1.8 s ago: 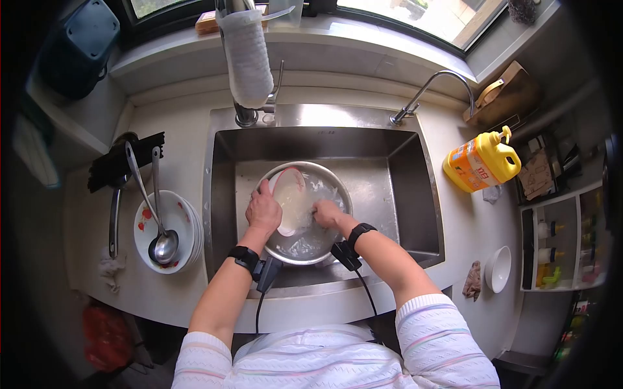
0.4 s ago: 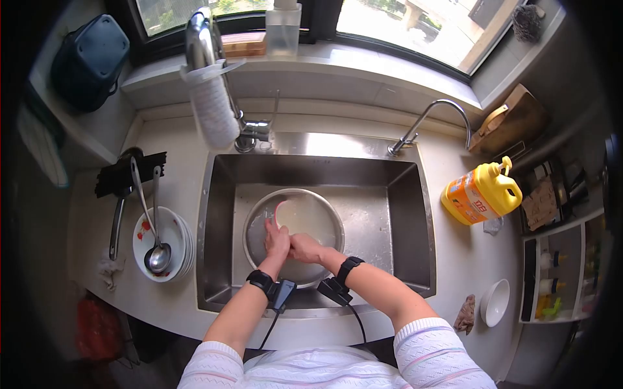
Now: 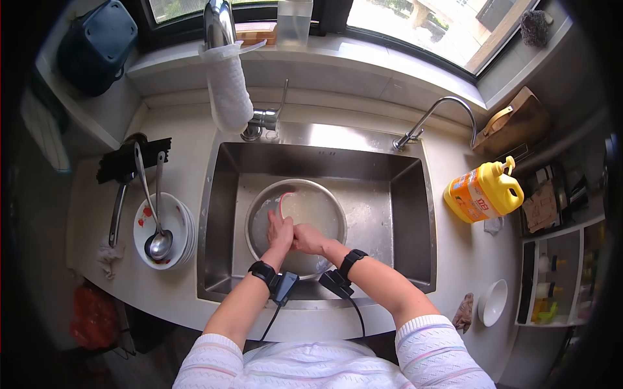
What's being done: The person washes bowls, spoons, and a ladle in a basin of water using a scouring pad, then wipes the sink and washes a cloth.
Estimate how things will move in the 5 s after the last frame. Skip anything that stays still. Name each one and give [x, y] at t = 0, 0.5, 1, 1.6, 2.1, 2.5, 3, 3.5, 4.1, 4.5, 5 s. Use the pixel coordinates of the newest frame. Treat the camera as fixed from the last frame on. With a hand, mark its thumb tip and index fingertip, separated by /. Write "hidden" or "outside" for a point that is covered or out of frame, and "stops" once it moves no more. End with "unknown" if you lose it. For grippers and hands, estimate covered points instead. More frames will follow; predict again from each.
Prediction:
large white bowl with red rim: [304, 216] [295, 237] [287, 233] [292, 236] [295, 238] [287, 228] [285, 225] [285, 228] [287, 229] [292, 235] [295, 231]
grey mesh scouring pad: hidden hidden [313, 212] [300, 199] [309, 221] [316, 236] [312, 242] [285, 205] [299, 218] [303, 203] [292, 218]
left hand: [288, 219]/[269, 208] [286, 224]/[281, 214] [275, 218]/[280, 226] [282, 210]/[281, 219] [276, 209]/[281, 220] [260, 202]/[271, 208] [264, 196]/[273, 202] [267, 195]/[275, 203] [267, 201]/[274, 209] [272, 206]/[273, 213] [268, 197]/[275, 203]
right hand: [292, 247]/[288, 244] [304, 242]/[300, 238] [311, 213]/[310, 208] [297, 206]/[295, 196] [309, 212]/[304, 214] [313, 223]/[311, 227] [316, 246]/[311, 242] [293, 221]/[285, 216] [300, 216]/[295, 210] [302, 206]/[302, 205] [304, 215]/[304, 220]

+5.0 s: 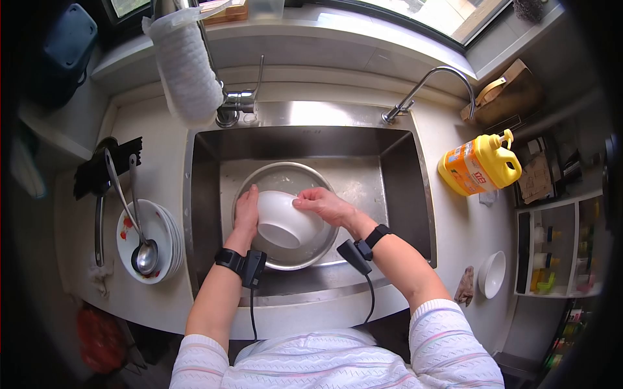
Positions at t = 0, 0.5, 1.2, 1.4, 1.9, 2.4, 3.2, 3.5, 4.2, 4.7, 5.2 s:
large white bowl with red rim: [286, 220] [279, 211] [285, 200] [284, 205] [285, 211] [275, 223] [368, 229] [443, 242] [491, 281] stops
small plain white bowl: [492, 274] [492, 274] [492, 274] [492, 274] [492, 274] [492, 274] [492, 274] [489, 272] [506, 286] [496, 284] [495, 285]
grey mesh scouring pad: [281, 204] [272, 221] [272, 206] hidden hidden hidden hidden hidden hidden [278, 231] [278, 231]
brown dishcloth: [464, 285] [464, 285] [464, 285] [464, 285] [464, 285] [464, 285] [464, 285] [464, 285] [464, 285] [461, 292] [422, 253]
left hand: [252, 186]/[261, 190] [264, 208]/[258, 202] [265, 207]/[250, 191] [267, 206]/[250, 191] [263, 209]/[261, 187] [258, 214]/[274, 194] [340, 222]/[344, 194] [429, 250]/[431, 228] [494, 279]/[493, 270] [465, 292]/[466, 290] [435, 261]/[431, 252]
right hand: [294, 203]/[294, 208] [289, 242]/[286, 240] [277, 234]/[276, 232] [290, 241]/[290, 239] [296, 239]/[293, 238] [304, 216]/[303, 205] [474, 248]/[480, 235] [498, 290]/[502, 289] [507, 304]/[505, 297] [501, 299]/[499, 294] [516, 276]/[516, 270]

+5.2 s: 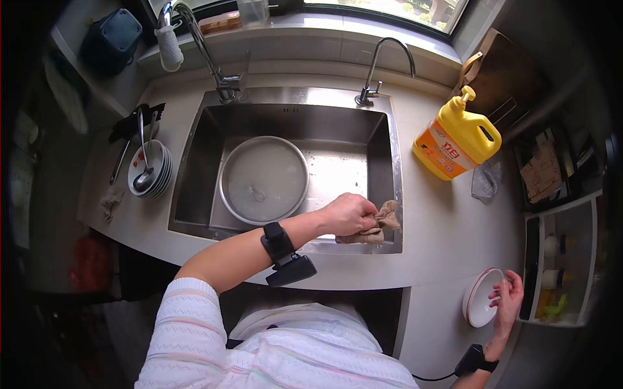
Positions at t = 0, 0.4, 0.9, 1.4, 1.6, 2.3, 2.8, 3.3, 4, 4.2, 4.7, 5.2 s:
grey mesh scouring pad: [255, 193] [255, 193] [255, 193] [255, 193] [255, 193] [255, 193] [255, 193] [255, 193] [255, 193] [255, 193] [255, 193] [285, 203]
brown dishcloth: [375, 224] [284, 193] [276, 184] [258, 185] [265, 180] [263, 183] [266, 172] [271, 175] [269, 182] [275, 189] [427, 195] [435, 208]
left hand: [374, 224]/[375, 217] [270, 175]/[277, 174] [250, 191]/[253, 191] [253, 166]/[262, 168] [241, 164]/[247, 165] [244, 167]/[250, 167] [252, 166]/[259, 164] [264, 172]/[268, 173] [262, 177]/[259, 180] [266, 181]/[266, 187] [245, 202]/[247, 196] [264, 186]/[268, 185]
right hand: [504, 279]/[506, 272] [288, 185]/[287, 188] [281, 177]/[282, 174] [247, 165]/[252, 171] [274, 168]/[279, 171] [268, 174]/[269, 172] [255, 159]/[254, 158] [259, 153]/[268, 160] [266, 181]/[271, 178] [272, 188]/[276, 188] [411, 198]/[422, 182] [271, 193]/[276, 175]

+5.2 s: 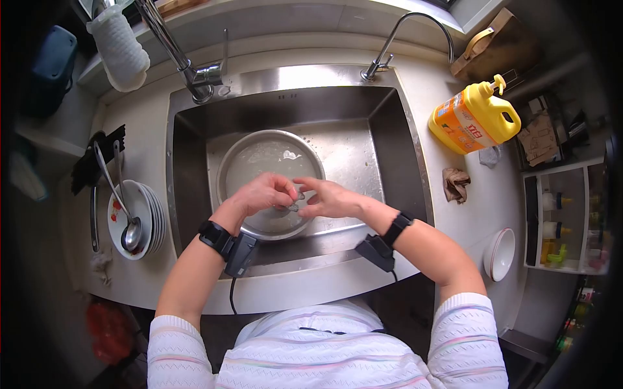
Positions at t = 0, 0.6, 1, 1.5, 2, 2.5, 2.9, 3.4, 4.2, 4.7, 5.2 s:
grey mesh scouring pad: [295, 200] [393, 131] [390, 159] [352, 148] [346, 134] [360, 137] [372, 191] [333, 234] [341, 244] [352, 236] [315, 169]
round steel basin: [271, 184] [271, 184] [271, 184] [271, 184] [271, 184] [271, 184] [271, 184] [271, 184] [271, 184] [271, 185] [291, 187]
left hand: [291, 203]/[294, 200] [250, 188]/[254, 183] [249, 185]/[253, 181] [240, 185]/[244, 181] [241, 179]/[244, 175] [223, 176]/[223, 170] [220, 178]/[218, 170] [220, 182]/[221, 174] [225, 192]/[219, 179] [229, 203]/[227, 191] [249, 206]/[248, 192]
right hand: [302, 209]/[297, 184] [413, 151]/[409, 150] [402, 146]/[399, 147] [358, 165]/[351, 147] [347, 147]/[344, 127] [365, 149]/[361, 130] [383, 201]/[382, 190] [342, 235]/[340, 235] [353, 238]/[345, 241] [362, 238]/[356, 236] [323, 171]/[319, 166]

